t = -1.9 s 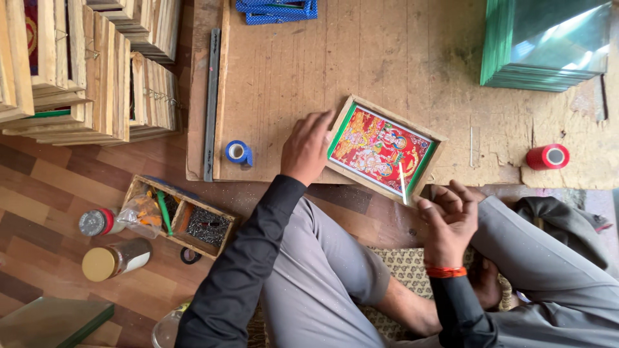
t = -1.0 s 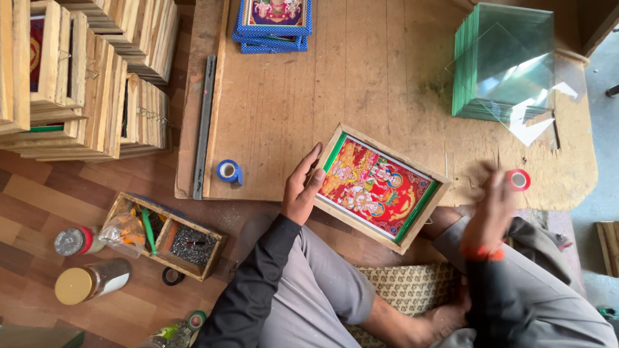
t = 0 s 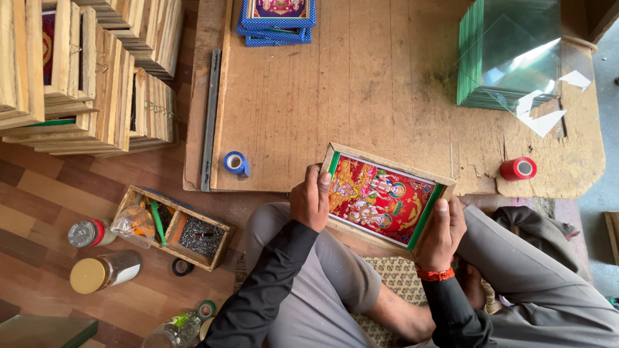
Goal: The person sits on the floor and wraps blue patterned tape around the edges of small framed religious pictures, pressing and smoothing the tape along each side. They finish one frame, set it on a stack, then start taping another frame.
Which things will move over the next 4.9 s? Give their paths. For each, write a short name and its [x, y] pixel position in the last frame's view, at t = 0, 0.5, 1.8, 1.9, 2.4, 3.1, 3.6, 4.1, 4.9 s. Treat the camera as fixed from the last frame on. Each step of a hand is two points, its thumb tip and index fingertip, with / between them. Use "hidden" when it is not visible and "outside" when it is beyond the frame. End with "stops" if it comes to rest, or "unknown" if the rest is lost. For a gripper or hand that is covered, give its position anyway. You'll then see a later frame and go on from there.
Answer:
wooden frame with red religious picture: [383, 201] [365, 165] [367, 161] stops
clear glass pane: [522, 75] [522, 75] [365, 170] [363, 169] [367, 165] [369, 163] [368, 163] [368, 164] [378, 172]
left hand: [327, 174]/[324, 169] [324, 138]/[316, 135] [319, 174]/[312, 147] [323, 182]/[317, 154] [319, 183]/[320, 159] [314, 174]/[314, 161] [315, 174]/[313, 162] [320, 177]/[317, 160] [324, 172]/[319, 151]
right hand: [444, 203]/[433, 200] [478, 179]/[487, 167] [411, 204]/[419, 180] [405, 208]/[414, 186] [393, 218]/[397, 201] [393, 218]/[397, 206] [400, 220]/[399, 211] [400, 216]/[404, 206] [414, 199]/[423, 189]

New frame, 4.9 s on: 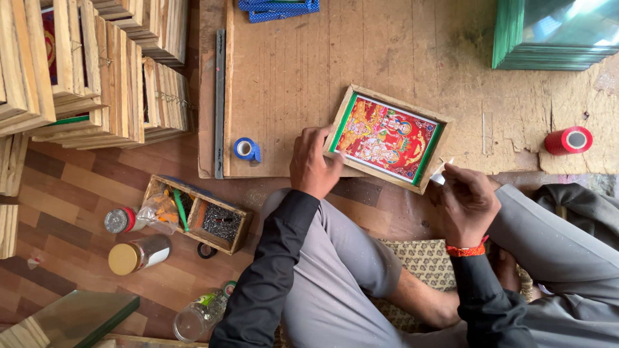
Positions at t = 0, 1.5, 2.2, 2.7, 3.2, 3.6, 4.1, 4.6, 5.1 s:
roll of blue patterned tape: [245, 149] [245, 149] [245, 149] [245, 149] [245, 149] [245, 149] [245, 149] [253, 146] [395, 205]
clear glass pane: [397, 150] hidden [389, 143] [389, 142] [390, 140] stops
left hand: [338, 152]/[332, 131] [323, 166]/[330, 153] [333, 165]/[333, 147] [332, 159]/[333, 145] [332, 146]/[326, 143] [332, 140]/[325, 139] [332, 141]/[326, 136] [268, 144]/[254, 122] [397, 220]/[385, 194]
right hand: [439, 178]/[449, 167] [510, 106]/[512, 110] [442, 164]/[453, 151] [421, 196]/[425, 184] [413, 200]/[421, 187] [409, 201]/[415, 190] [408, 200]/[416, 189] [413, 205]/[420, 191] [395, 213]/[406, 200]

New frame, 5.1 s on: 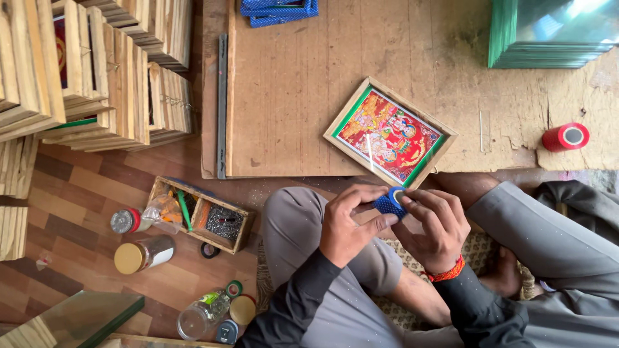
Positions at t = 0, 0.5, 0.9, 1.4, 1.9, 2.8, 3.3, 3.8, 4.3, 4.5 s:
wooden frame with red religious picture: [390, 135] [390, 135] [390, 135] [390, 135] [390, 135] [391, 137] [391, 136] [391, 138] [392, 153] [394, 156]
roll of blue patterned tape: [393, 202] [416, 226] [422, 224] [417, 226] [422, 224] hidden hidden hidden hidden hidden
clear glass pane: [390, 135] [390, 135] [390, 135] [390, 135] [390, 135] [391, 137] [391, 136] [391, 138] [392, 153] [394, 156]
left hand: [395, 216]/[384, 191] [318, 142]/[310, 147] [322, 136]/[312, 144] [324, 137]/[312, 144] [322, 138]/[311, 146] [328, 137]/[309, 132] [418, 185]/[383, 138] [329, 134]/[317, 117] [346, 171]/[330, 158] [348, 180]/[333, 157]
right hand: [394, 211]/[403, 196] [406, 229]/[408, 216] [413, 228]/[411, 201] [409, 232]/[405, 201] [411, 230]/[407, 196] [411, 191]/[401, 168] [421, 191]/[398, 168] [420, 186]/[400, 169] [416, 191]/[413, 179] [415, 192]/[414, 180]

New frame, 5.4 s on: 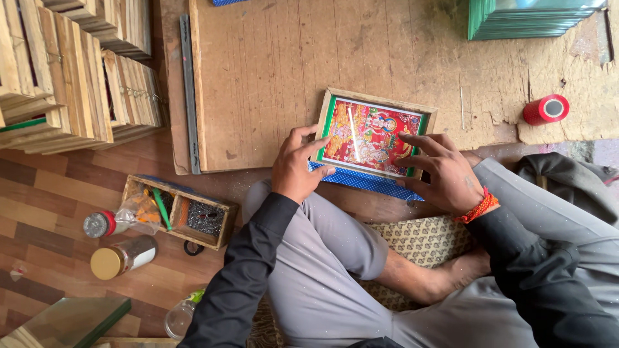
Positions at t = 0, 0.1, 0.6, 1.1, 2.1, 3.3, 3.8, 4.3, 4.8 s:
wooden frame with red religious picture: [374, 138] [375, 139] [374, 138] [377, 130] [388, 140] [426, 144] [402, 175] [376, 211] [345, 251]
roll of blue patterned tape: hidden hidden hidden hidden hidden [515, 145] [426, 143] [357, 141] [315, 200]
clear glass pane: [374, 138] [375, 139] [374, 138] [377, 130] [388, 140] [426, 144] hidden hidden hidden
left hand: [334, 174]/[329, 138] [334, 173]/[329, 139] [317, 168]/[329, 140] [309, 163]/[334, 141] [320, 177]/[342, 150] [339, 195]/[333, 175] [304, 224]/[300, 198] [321, 206]/[324, 181] [288, 250]/[291, 207]
right hand: [400, 183]/[395, 163] [398, 184]/[397, 165] [406, 190]/[387, 156] [355, 175]/[342, 143] [380, 187]/[372, 127] [433, 190]/[440, 187] unknown

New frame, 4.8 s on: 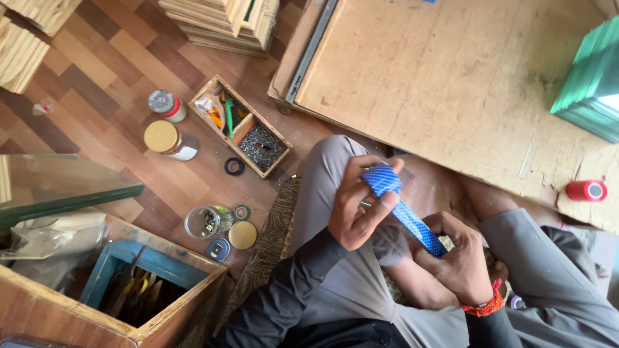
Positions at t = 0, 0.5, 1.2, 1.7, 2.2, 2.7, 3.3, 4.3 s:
wooden frame with red religious picture: [406, 227] [414, 234] [419, 246] [420, 241] [417, 224] [418, 222] [370, 231] [431, 202]
roll of blue patterned tape: [382, 180] [358, 185] [345, 190] [342, 177] [338, 163] [339, 167] [353, 263] [412, 102]
left hand: [388, 193]/[394, 164] [391, 222]/[368, 160] [384, 224]/[356, 162] [384, 217]/[350, 153] [370, 201]/[345, 146] [368, 202]/[353, 157] [387, 255]/[387, 233] [462, 160]/[466, 94]
right hand: [416, 247]/[424, 237] [403, 238]/[426, 208] [415, 246]/[418, 219] [458, 282]/[468, 272] [489, 294]/[521, 275] [491, 285]/[535, 310] [432, 248]/[437, 230] [433, 227]/[438, 222]

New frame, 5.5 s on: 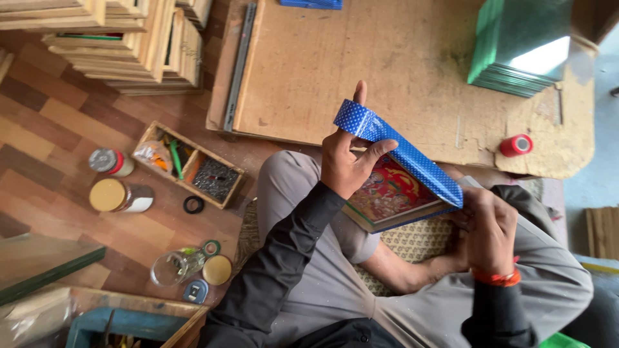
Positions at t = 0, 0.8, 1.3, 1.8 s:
roll of blue patterned tape: [354, 118] [367, 120] [348, 125] [346, 129]
left hand: [397, 142]/[359, 84] [395, 142]/[372, 90] [400, 161]/[351, 98] [393, 152]/[350, 102]
right hand: [470, 201]/[455, 191] [398, 167]/[407, 151] [423, 185]/[419, 186] [404, 193]/[407, 165]

